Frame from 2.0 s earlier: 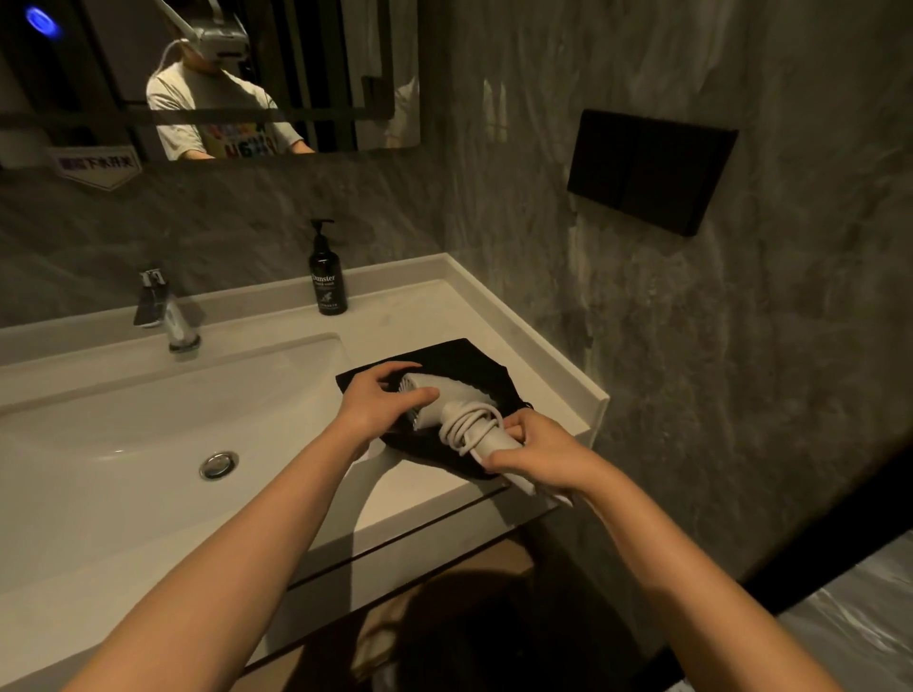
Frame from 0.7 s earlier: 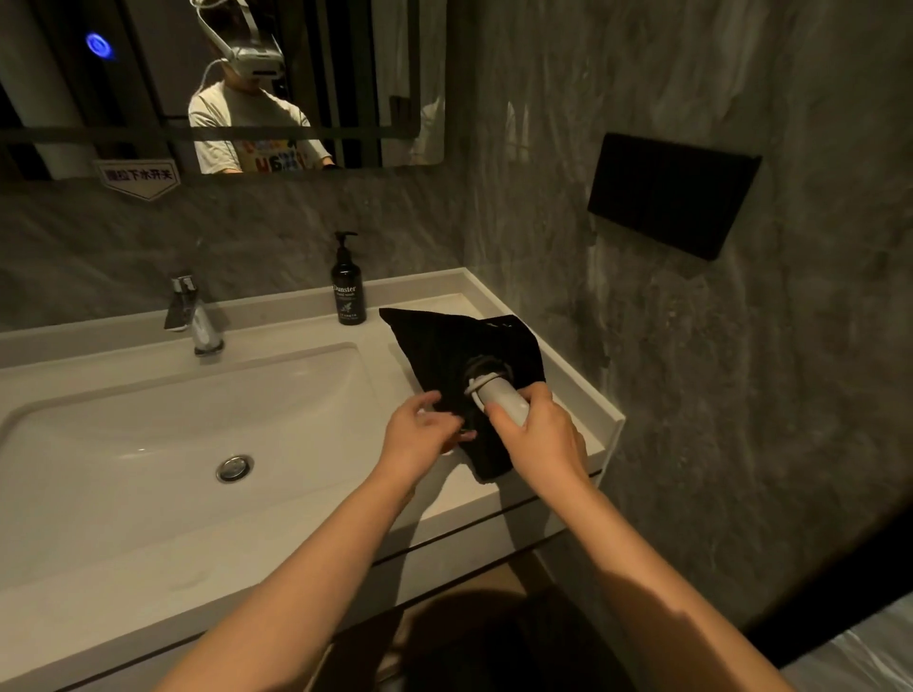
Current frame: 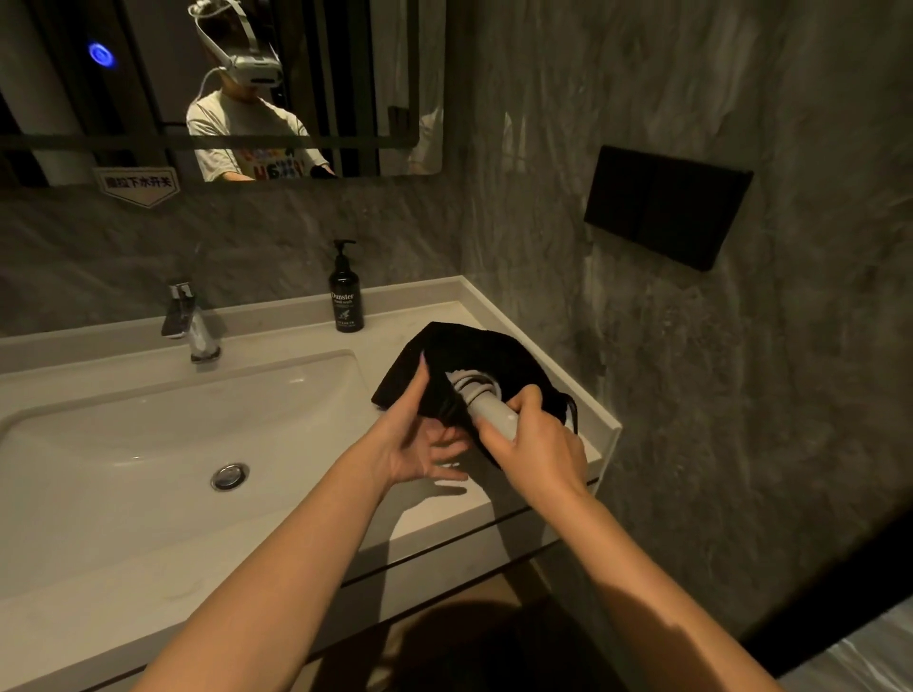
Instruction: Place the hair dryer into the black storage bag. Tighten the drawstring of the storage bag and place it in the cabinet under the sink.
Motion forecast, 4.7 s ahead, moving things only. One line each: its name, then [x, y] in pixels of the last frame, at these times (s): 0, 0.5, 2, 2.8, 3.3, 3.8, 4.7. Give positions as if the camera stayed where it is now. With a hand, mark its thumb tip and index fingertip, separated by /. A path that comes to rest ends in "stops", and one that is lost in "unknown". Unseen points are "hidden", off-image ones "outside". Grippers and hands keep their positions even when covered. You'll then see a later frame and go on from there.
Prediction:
white hair dryer with wrapped cord: [482, 399] [468, 428] [485, 363] [482, 365] [479, 364] hidden hidden
black drawstring storage bag: [459, 368] [441, 394] [450, 402] [441, 418] [440, 411] [445, 376] [444, 378]
left hand: [436, 363]/[465, 410] [448, 408]/[464, 411] [437, 351]/[379, 313] [453, 341]/[414, 357] [428, 330]/[427, 336] [374, 274]/[378, 286] [381, 281]/[383, 274]
right hand: [481, 414]/[513, 403] [453, 416]/[475, 408] [477, 351]/[490, 348] [473, 353]/[486, 354] [471, 342]/[475, 344] [532, 293]/[511, 318] [582, 249]/[568, 266]

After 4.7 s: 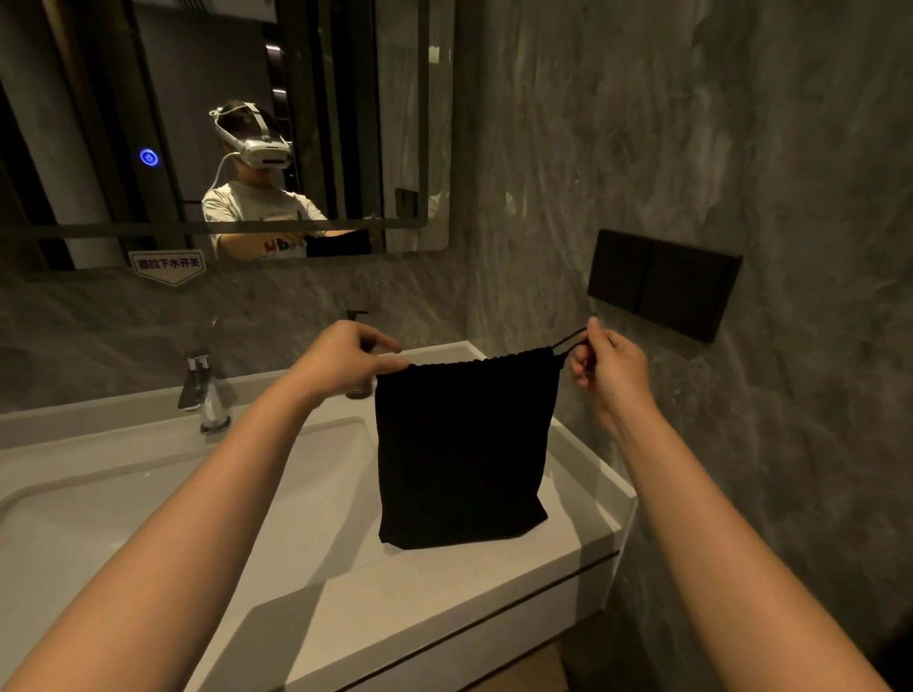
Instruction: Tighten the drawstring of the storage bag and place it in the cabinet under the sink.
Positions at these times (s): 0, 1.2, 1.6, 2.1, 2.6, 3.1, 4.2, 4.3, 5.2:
black drawstring storage bag: [464, 449] [497, 460] [498, 473] [503, 472] [485, 483] [452, 517] [158, 648] outside outside
left hand: [402, 356]/[403, 348] [513, 228]/[517, 245] [497, 207]/[501, 221] [525, 423]/[494, 350] [511, 452]/[488, 396] [451, 514]/[457, 433] [68, 549]/[192, 573] [97, 569]/[186, 586] outside
right hand: [591, 323]/[580, 339] [482, 295]/[468, 298] [475, 326]/[469, 349] [503, 287]/[496, 313] [533, 297]/[520, 323] [488, 434]/[463, 485] [170, 645]/[187, 594] outside/[132, 656] outside

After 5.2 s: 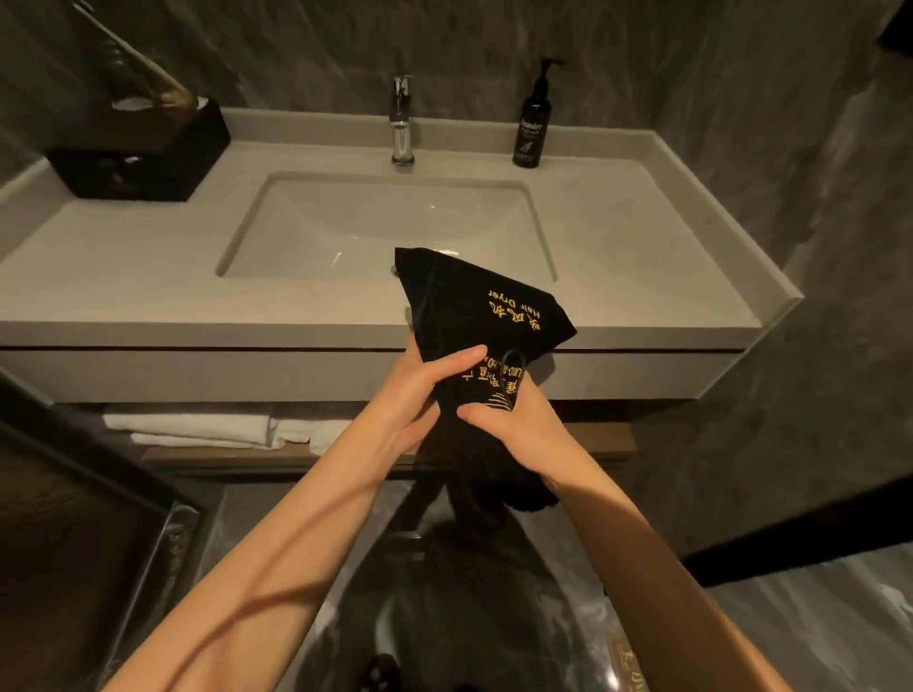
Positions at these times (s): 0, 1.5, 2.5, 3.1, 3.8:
black drawstring storage bag: [481, 364] [490, 441] [469, 409] [470, 416] [471, 419]
left hand: [483, 357]/[468, 324] [457, 389]/[468, 374] [456, 381]/[468, 373] [461, 385]/[467, 372] [462, 387]/[469, 374]
right hand: [457, 411]/[469, 364] [474, 466]/[489, 441] [466, 426]/[477, 414] [479, 444]/[494, 411] [477, 439]/[499, 406]

